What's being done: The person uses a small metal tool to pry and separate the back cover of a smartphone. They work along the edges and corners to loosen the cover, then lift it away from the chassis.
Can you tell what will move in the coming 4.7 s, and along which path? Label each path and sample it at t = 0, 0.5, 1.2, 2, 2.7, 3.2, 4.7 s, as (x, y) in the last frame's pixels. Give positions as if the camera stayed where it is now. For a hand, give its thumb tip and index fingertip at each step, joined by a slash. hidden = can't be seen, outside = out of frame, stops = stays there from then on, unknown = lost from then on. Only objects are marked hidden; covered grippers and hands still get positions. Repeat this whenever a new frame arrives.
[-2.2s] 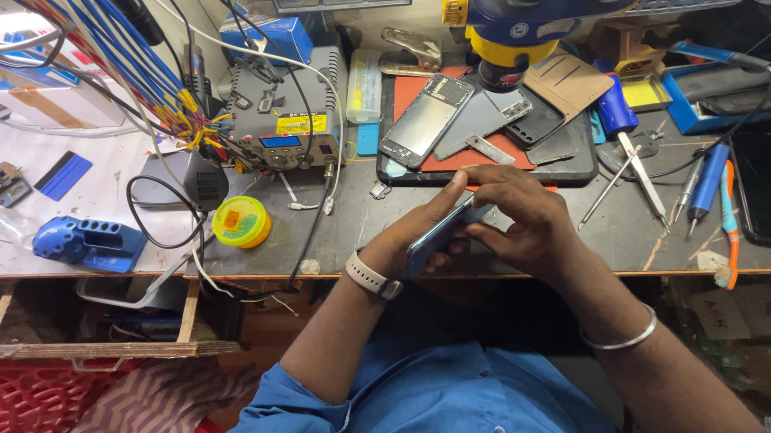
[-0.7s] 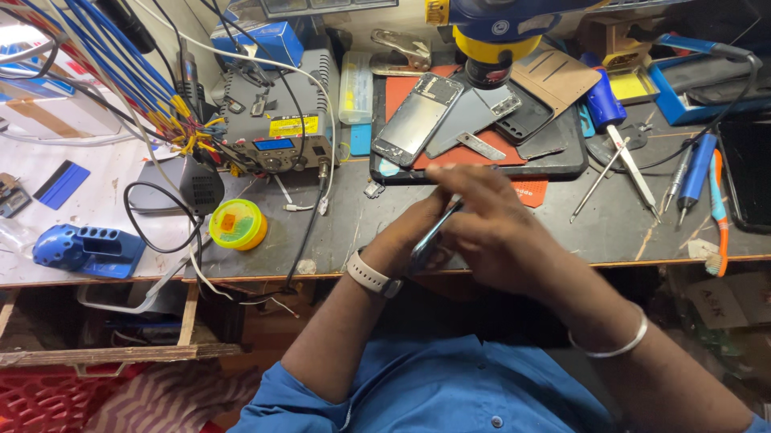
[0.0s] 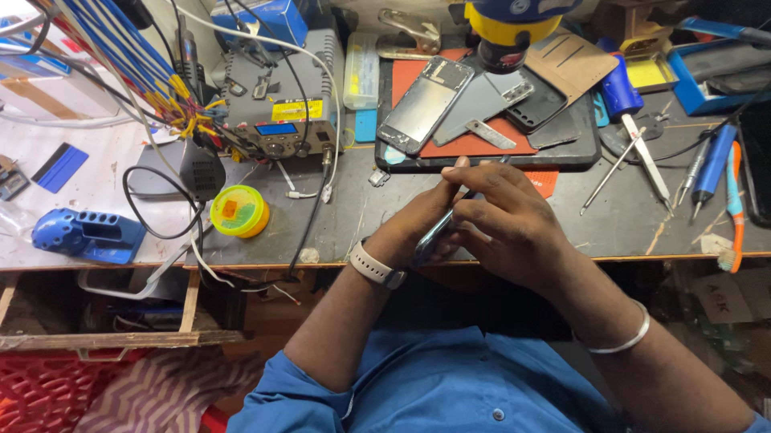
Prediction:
blue smartphone: (448, 218) (453, 227) (467, 182) (442, 200) (399, 187) (424, 191) (436, 212)
flat metal pry tool: (490, 135) (490, 135) (490, 135) (490, 135) (490, 135) (488, 155) (483, 185)
left hand: (457, 158)/(463, 221) (459, 170)/(476, 208) (469, 213)/(465, 196) (459, 222)/(459, 220) (392, 194)/(402, 173) (429, 208)/(435, 186) (440, 210)/(450, 196)
right hand: (452, 228)/(460, 212) (450, 233)/(467, 218) (488, 174)/(507, 163) (471, 200)/(487, 181) (509, 160)/(528, 146) (501, 172)/(499, 165) (491, 191)/(487, 189)

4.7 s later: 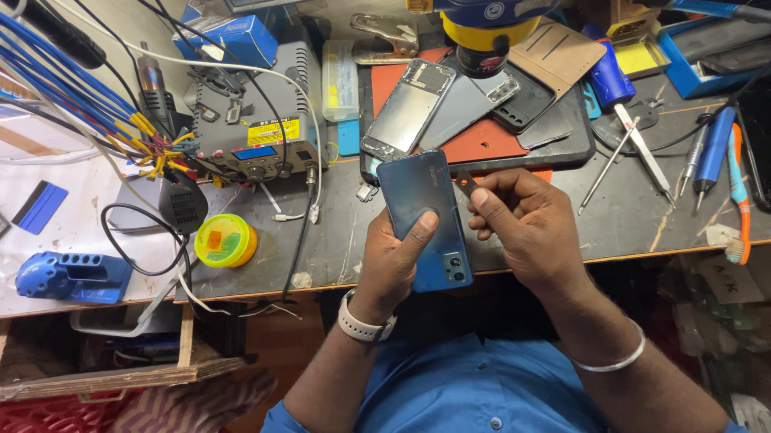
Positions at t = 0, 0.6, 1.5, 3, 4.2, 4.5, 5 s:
flat metal pry tool: (470, 189) (465, 190) (460, 193) (459, 183) (460, 184) (460, 184) (458, 178)
right hand: (479, 193)/(476, 191) (474, 198)/(473, 199) (466, 202)/(460, 193) (461, 195)/(460, 188) (458, 181)/(456, 184) (460, 181)/(458, 185) (458, 173)/(455, 179)

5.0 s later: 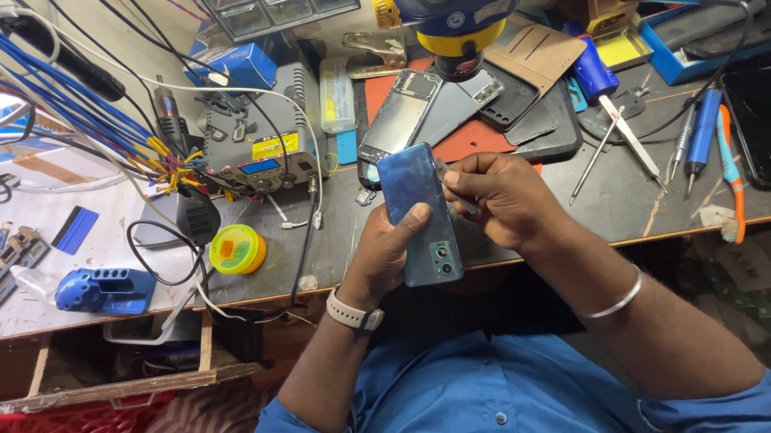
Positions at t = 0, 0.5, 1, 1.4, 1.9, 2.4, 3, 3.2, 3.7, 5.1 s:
blue smartphone: (420, 214) (421, 213) (425, 211) (425, 216) (427, 217) (426, 221) (427, 223) (429, 223) (432, 224) (439, 195)
flat metal pry tool: (446, 176) (443, 169) (446, 167) (459, 184) (458, 187) (460, 192) (462, 196) (463, 197) (467, 203) hidden
left hand: (421, 208)/(437, 195) (422, 206)/(437, 194) (425, 204)/(437, 192) (426, 207)/(439, 193) (431, 209)/(447, 196) (429, 210)/(443, 195) (429, 210)/(443, 195) (432, 210)/(446, 199) (426, 205)/(434, 191) (456, 209)/(423, 151)
right hand: (448, 172)/(447, 177) (445, 171)/(444, 175) (448, 172)/(447, 175) (463, 188)/(461, 189) (466, 193)/(469, 196) (468, 197)/(472, 202) (469, 204)/(474, 209) (469, 200)/(472, 206) (472, 209)/(478, 213) (492, 211)/(498, 221)

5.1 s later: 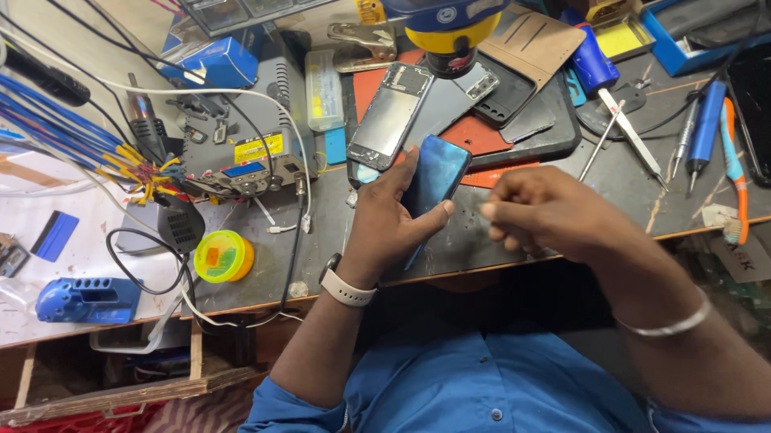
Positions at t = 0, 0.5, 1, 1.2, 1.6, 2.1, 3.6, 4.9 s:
blue smartphone: (431, 192) (435, 194) (441, 198) (447, 201) (452, 203) (456, 203) (452, 216) (446, 222)
flat metal pry tool: hidden (492, 185) (480, 196) (486, 197) (487, 198) (491, 201) (518, 200) (501, 197)
left hand: (449, 207)/(414, 147) (455, 209)/(414, 144) (461, 217)/(420, 148) (467, 218)/(421, 150) (473, 223)/(424, 157) (480, 226)/(431, 155) (476, 238)/(424, 170) (466, 244)/(421, 178)
right hand: (486, 208)/(493, 218) (511, 186)/(494, 190) (489, 201)/(487, 192) (491, 194)/(489, 187) (494, 194)/(491, 199) (498, 198)/(499, 201) (505, 197)/(497, 204) (491, 200)/(491, 206)

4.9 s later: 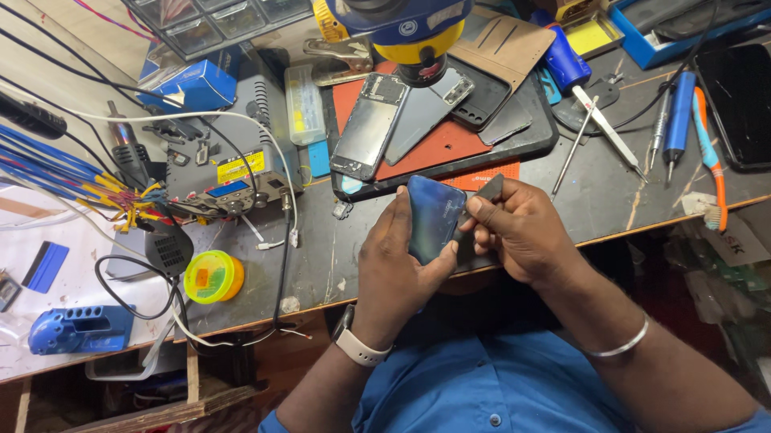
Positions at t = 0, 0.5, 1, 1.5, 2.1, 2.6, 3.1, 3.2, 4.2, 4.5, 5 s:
blue smartphone: (430, 226) (431, 229) (423, 228) (423, 223) (424, 219) (415, 214) (410, 215) (410, 217) (413, 216) (411, 219) (409, 223)
left hand: (451, 246)/(402, 184) (448, 255)/(406, 186) (442, 259)/(405, 181) (432, 254)/(410, 177) (455, 242)/(424, 179) (451, 234)/(436, 192) (453, 235)/(435, 189) (455, 236)/(436, 189) (457, 235)/(441, 188) (460, 238)/(443, 191) (460, 243)/(442, 195)
right hand: (474, 201)/(475, 207) (480, 206)/(481, 216) (482, 202)/(483, 210) (476, 209)/(477, 212) (472, 218)/(475, 217) (472, 214)/(476, 215) (479, 199)/(485, 203) (477, 198)/(486, 202) (476, 206)/(481, 209) (476, 200)/(484, 203) (478, 211)/(485, 213)

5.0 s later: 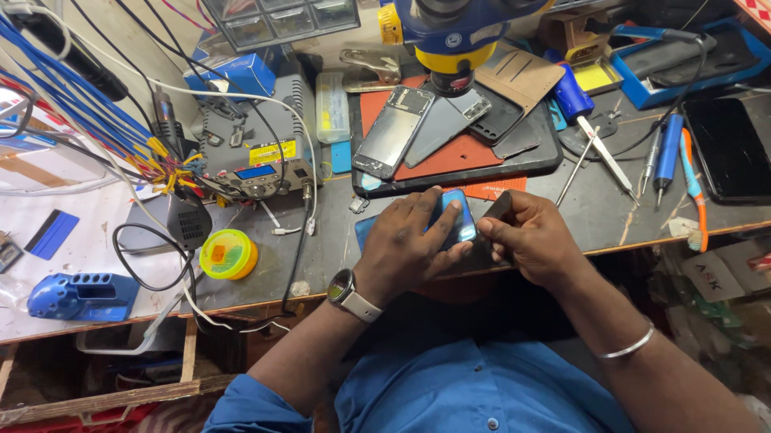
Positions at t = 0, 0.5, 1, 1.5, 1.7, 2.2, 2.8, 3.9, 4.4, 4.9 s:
flat metal pry tool: (496, 212) (495, 214) (489, 230) (495, 217) (493, 215) (495, 213) (494, 211) (488, 191) stops
left hand: (467, 249)/(454, 203) (469, 244)/(445, 198) (465, 245)/(442, 198) (467, 246)/(444, 200) (465, 243)/(446, 197) (471, 245)/(447, 198) (473, 246)/(449, 202) (468, 249)/(448, 202) (471, 257)/(442, 189) (469, 254)/(446, 193)
right hand: (483, 223)/(489, 226) (491, 219)/(494, 208) (504, 219)/(504, 222) (494, 215)/(499, 218) (491, 215)/(496, 218) (491, 212)/(498, 217) (493, 205)/(499, 209) (489, 190)/(492, 190) (490, 188)/(491, 188) (482, 194)/(484, 200)

